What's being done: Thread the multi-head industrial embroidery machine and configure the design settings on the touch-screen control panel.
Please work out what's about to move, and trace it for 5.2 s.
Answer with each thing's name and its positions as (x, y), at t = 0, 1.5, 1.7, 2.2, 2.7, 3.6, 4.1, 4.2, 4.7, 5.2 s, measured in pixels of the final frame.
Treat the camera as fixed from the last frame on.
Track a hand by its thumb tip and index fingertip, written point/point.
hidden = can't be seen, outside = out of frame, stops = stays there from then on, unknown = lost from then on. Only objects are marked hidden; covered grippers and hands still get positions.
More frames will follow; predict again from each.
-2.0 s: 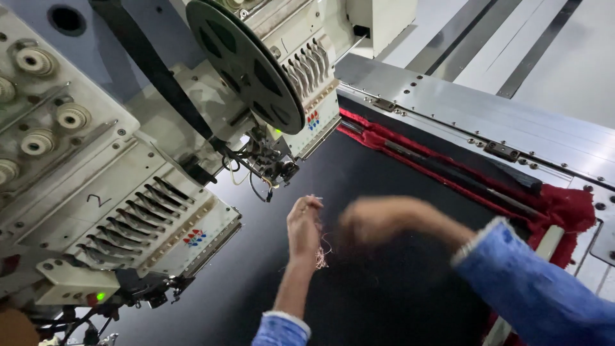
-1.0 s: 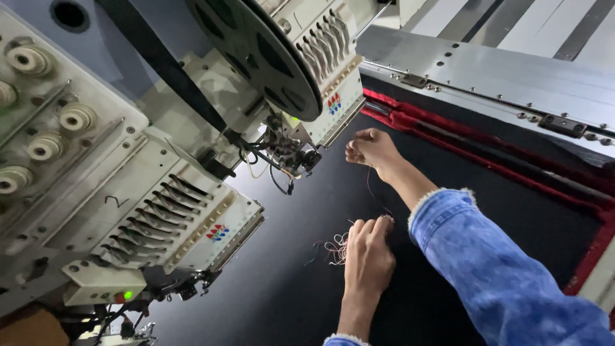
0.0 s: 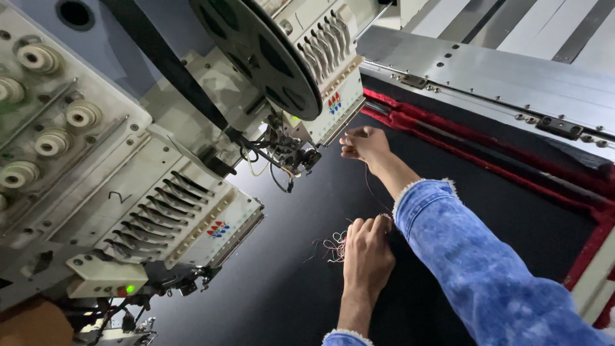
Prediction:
left hand: (378, 240)/(388, 233) (380, 237)/(390, 231) (379, 239)/(388, 231) (379, 238)/(389, 231) (380, 239)/(389, 232) outside unknown
right hand: (342, 140)/(348, 136) (341, 135)/(344, 137) (340, 140)/(341, 141) (342, 135)/(345, 140) (340, 146)/(339, 148) outside unknown

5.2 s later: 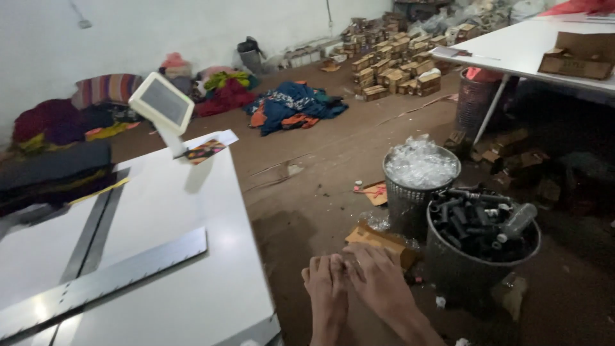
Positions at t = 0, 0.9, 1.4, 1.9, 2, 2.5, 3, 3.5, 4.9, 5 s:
left hand: (333, 259)/(340, 267) (306, 119)/(305, 121) (250, 112)/(241, 106) (210, 106)/(201, 102) (206, 107)/(197, 102) (199, 113)/(190, 111) (196, 114)/(185, 111) (199, 124)/(198, 124) (196, 114)/(185, 110) (197, 115)/(185, 110)
right hand: (345, 267)/(344, 254) (312, 122)/(312, 116) (258, 116)/(256, 110) (214, 101)/(210, 95) (209, 101)/(204, 96) (203, 104)/(193, 100) (194, 106)/(184, 101) (183, 106)/(171, 102) (196, 102)/(188, 100) (197, 103)/(188, 100)

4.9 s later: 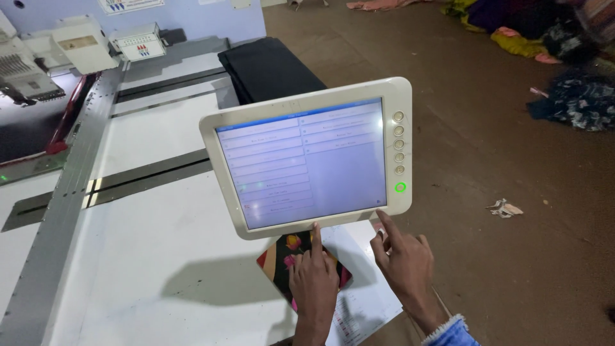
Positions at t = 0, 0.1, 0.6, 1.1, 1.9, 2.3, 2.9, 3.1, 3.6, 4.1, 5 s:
left hand: (323, 254)/(314, 224) (322, 256)/(315, 225) (322, 259)/(313, 226) (319, 260)/(312, 227) (309, 262)/(304, 235) (310, 263)/(303, 249) (308, 265)/(303, 229) stops
right hand: (380, 238)/(379, 211) (378, 239)/(377, 211) (365, 241)/(363, 223) (355, 237)/(356, 211) (296, 219)/(295, 201) (303, 223)/(305, 191) (350, 227)/(351, 217) (365, 231)/(365, 221) (356, 247)/(366, 211) (358, 250)/(365, 211) (366, 246)/(380, 205)

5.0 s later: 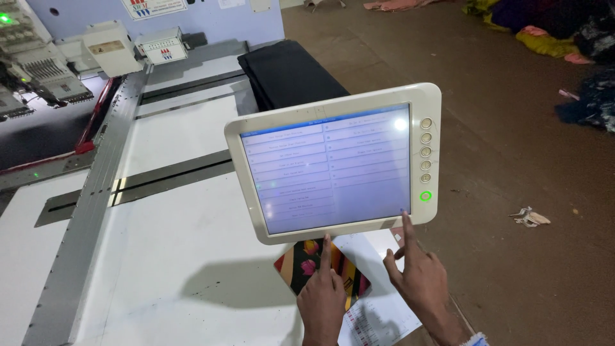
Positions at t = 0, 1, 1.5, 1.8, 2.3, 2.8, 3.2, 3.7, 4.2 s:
right hand: (390, 255)/(405, 213) (384, 260)/(403, 217) (385, 259)/(403, 217) (384, 256)/(392, 215) (379, 261)/(390, 218) (378, 262)/(391, 219) (378, 261)/(390, 219) (380, 262)/(391, 219) (389, 255)/(403, 213)

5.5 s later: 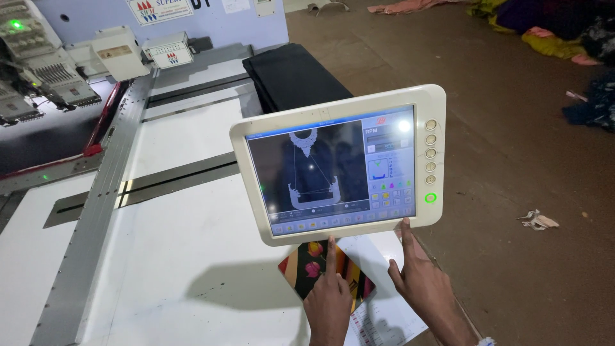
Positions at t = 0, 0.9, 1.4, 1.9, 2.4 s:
left hand: (338, 278)/(329, 238) (333, 277)/(328, 236) (291, 282)/(287, 243) (284, 280)/(280, 244) (294, 285)/(280, 244)
right hand: (391, 263)/(407, 218) (386, 261)/(405, 219) (322, 269)/(343, 230) (291, 273)/(313, 233) (288, 271)/(313, 232)

